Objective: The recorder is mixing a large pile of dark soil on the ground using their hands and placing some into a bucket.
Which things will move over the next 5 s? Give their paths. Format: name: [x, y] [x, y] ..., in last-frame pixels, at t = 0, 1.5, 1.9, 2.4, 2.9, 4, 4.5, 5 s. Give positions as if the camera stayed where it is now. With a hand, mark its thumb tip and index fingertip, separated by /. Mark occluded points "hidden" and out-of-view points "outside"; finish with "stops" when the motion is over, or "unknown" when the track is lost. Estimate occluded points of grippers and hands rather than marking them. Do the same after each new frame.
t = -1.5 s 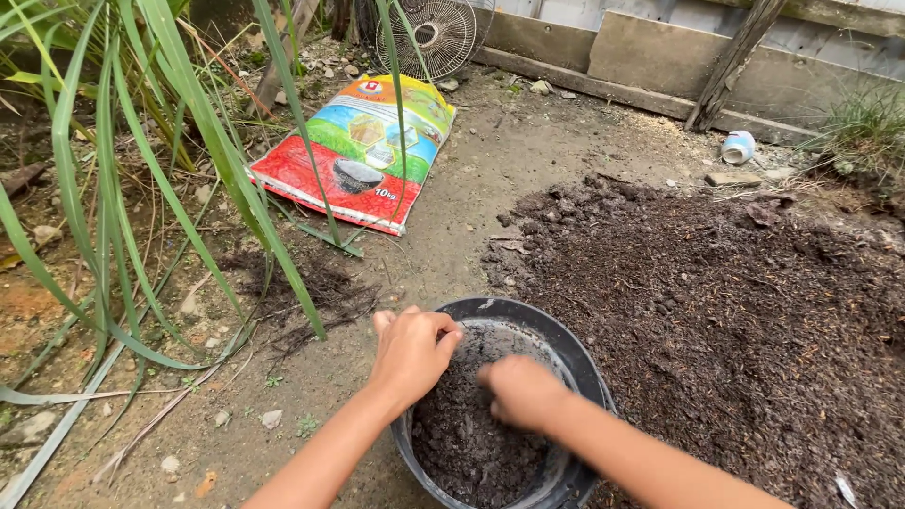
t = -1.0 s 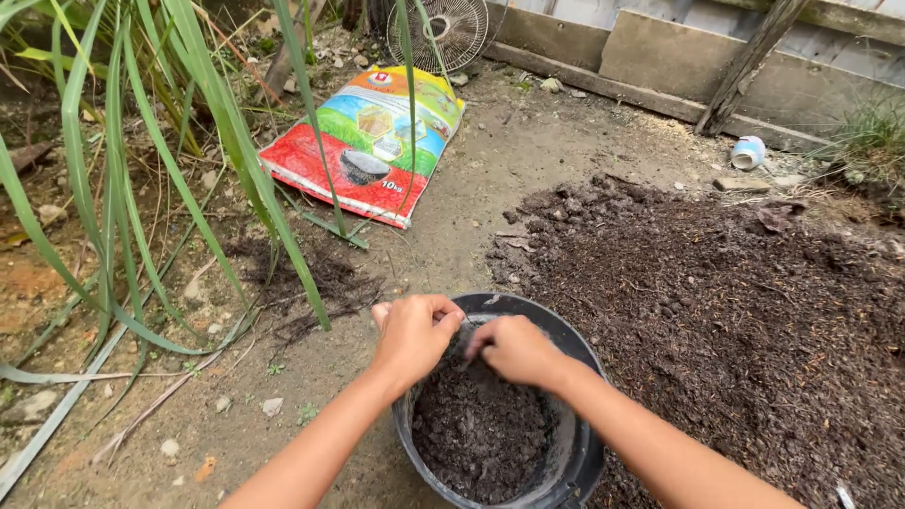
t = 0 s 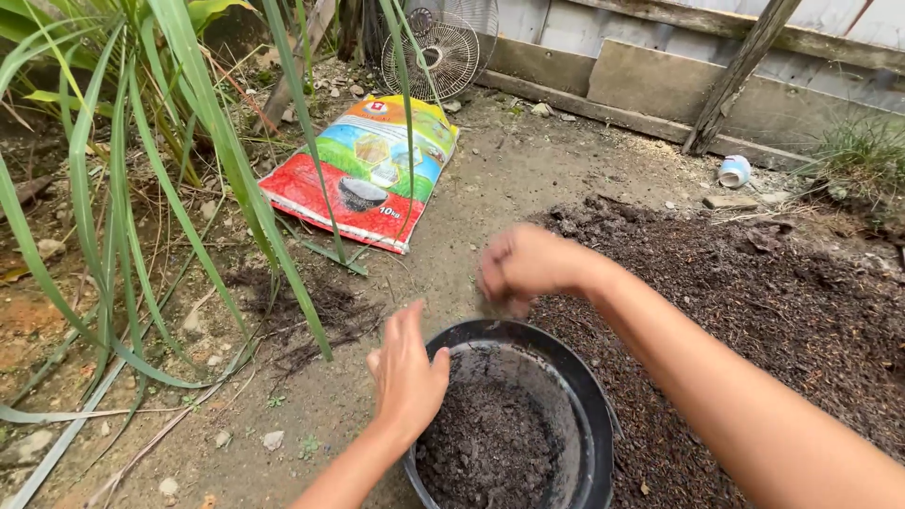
black plastic bucket: [509, 421] [509, 421] [509, 421] [509, 421] [490, 424] [497, 429] stops
left hand: [444, 351]/[424, 305] outside/[673, 437] outside/[675, 438] [479, 373]/[441, 323] [405, 361]/[411, 367] [410, 362]/[407, 368] stops
right hand: [488, 287]/[485, 289] outside [751, 503]/[716, 468] [760, 460]/[749, 408] [729, 356]/[722, 330] [521, 441]/[514, 417] [498, 491]/[508, 459] [528, 399]/[530, 403]

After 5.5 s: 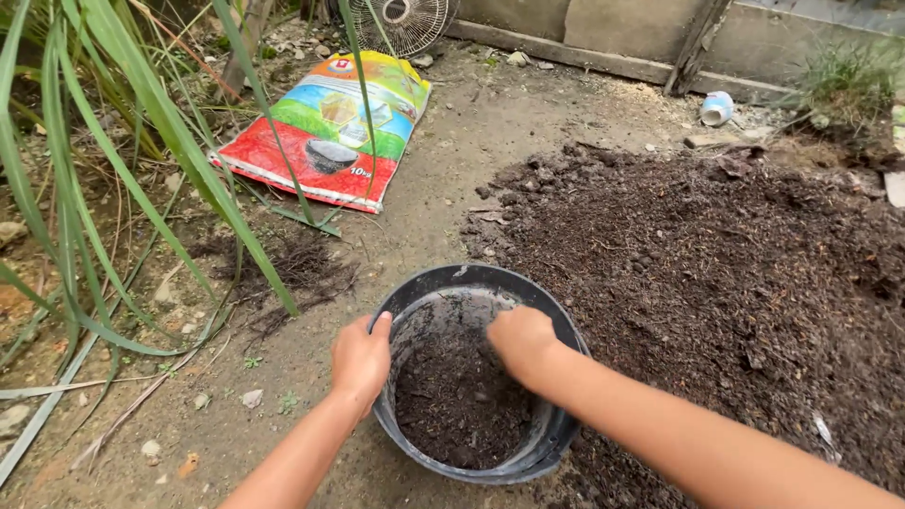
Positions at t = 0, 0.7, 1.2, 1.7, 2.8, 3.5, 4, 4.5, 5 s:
black plastic bucket: [478, 373] [476, 375] [475, 377] [472, 378] [474, 378] [464, 353] stops
left hand: [384, 314]/[381, 322] [385, 314]/[381, 322] [384, 315]/[385, 328] [379, 316]/[380, 324] [380, 317]/[381, 329] [611, 356]/[599, 336] outside/[709, 450] outside/[686, 464] outside/[687, 476]
right hand: [516, 350]/[512, 343] [498, 351]/[484, 331] [479, 332]/[479, 332] [444, 379]/[438, 374] [480, 301]/[480, 307] [683, 301]/[675, 287] outside outside outside

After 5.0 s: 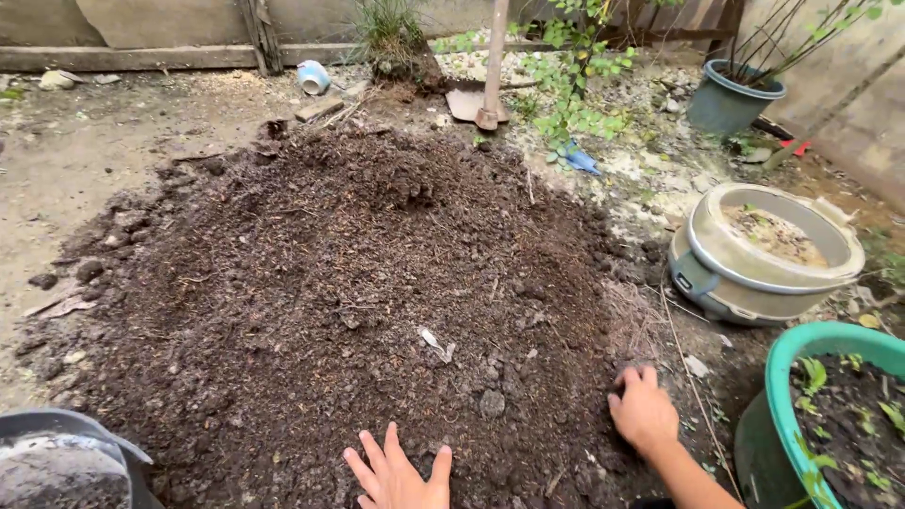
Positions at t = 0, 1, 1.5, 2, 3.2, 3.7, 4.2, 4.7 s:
left hand: [445, 454]/[388, 429] [435, 465]/[382, 441] [455, 462]/[407, 435] [430, 407]/[400, 410] [5, 393]/[43, 401] outside outside outside
right hand: [607, 396]/[620, 381] [614, 420]/[631, 404] [535, 422]/[566, 413] [455, 386]/[482, 384] [103, 357]/[70, 388] outside/[22, 486] outside/[44, 495] outside/[44, 506]

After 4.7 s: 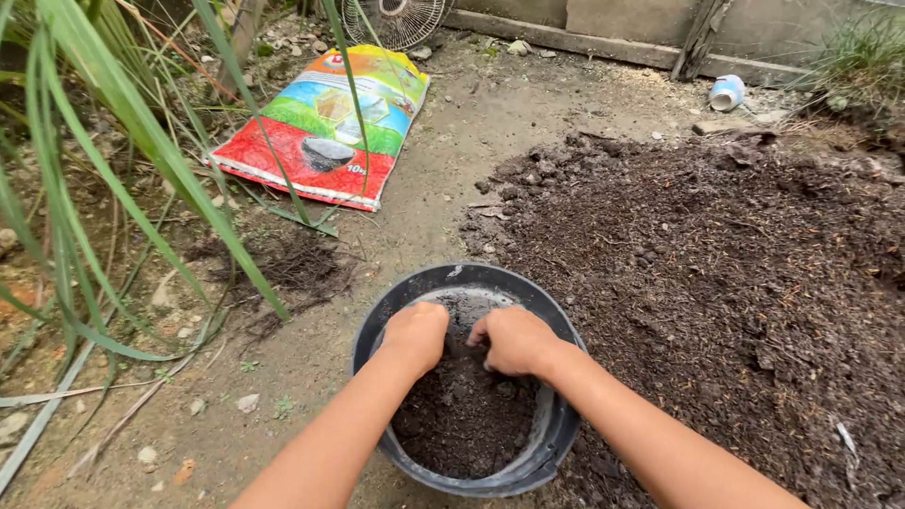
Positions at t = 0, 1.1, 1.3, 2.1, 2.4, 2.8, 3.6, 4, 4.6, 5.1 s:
left hand: [429, 334]/[436, 330] [439, 313]/[436, 320] [421, 296]/[423, 300] outside/[700, 489] outside/[671, 470] outside outside outside outside/[735, 508] [790, 505]/[790, 493]
right hand: [494, 365]/[472, 345] [505, 315]/[506, 315] [540, 293]/[532, 298] outside [762, 495]/[760, 473] outside outside outside outside outside

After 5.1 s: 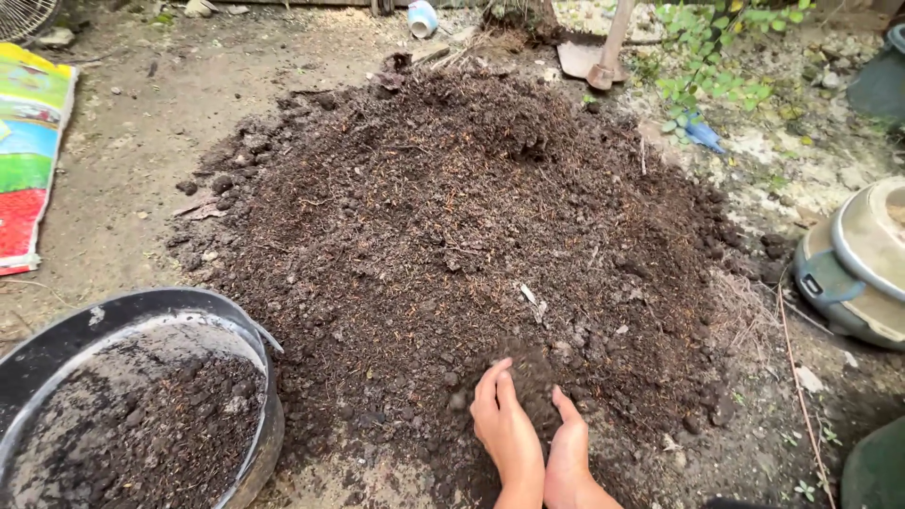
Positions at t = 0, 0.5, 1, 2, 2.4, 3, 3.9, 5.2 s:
left hand: [500, 376]/[505, 364] [355, 234]/[369, 224] [133, 381]/[172, 378] [107, 397]/[128, 362] [97, 409]/[124, 369] [122, 427]/[134, 412] [79, 426]/[88, 415] [441, 441]/[414, 394]
right hand: [552, 392]/[521, 384] [441, 239]/[409, 242] [140, 393]/[132, 394] [140, 365]/[145, 332] [178, 373]/[160, 356] [157, 407]/[150, 383] [163, 452]/[163, 416] [434, 427]/[423, 390]

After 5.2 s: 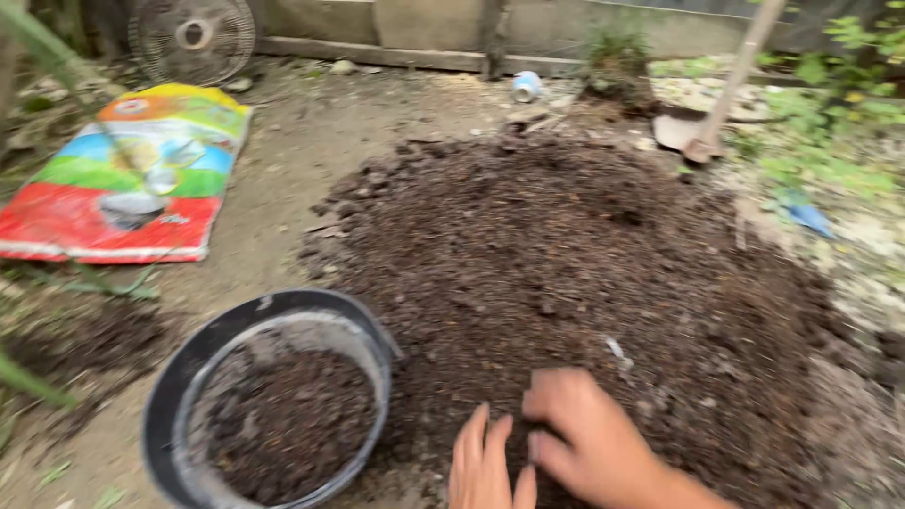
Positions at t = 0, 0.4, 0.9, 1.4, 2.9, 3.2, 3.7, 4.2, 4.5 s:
small dark soil clod: hidden hidden hidden hidden [621, 418] [621, 418] [609, 335] hidden hidden
left hand: [528, 464]/[506, 415] outside [504, 500]/[505, 474] [524, 437]/[488, 399] [512, 387]/[491, 373] [514, 385]/[496, 373] [515, 362]/[483, 356] [522, 368]/[485, 363] [510, 365]/[471, 345]
right hand: [538, 442]/[532, 407] outside outside [616, 434]/[623, 397] [623, 328]/[629, 329] [642, 341]/[653, 343] [628, 320]/[607, 324] [433, 175]/[414, 181] [651, 330]/[657, 326]

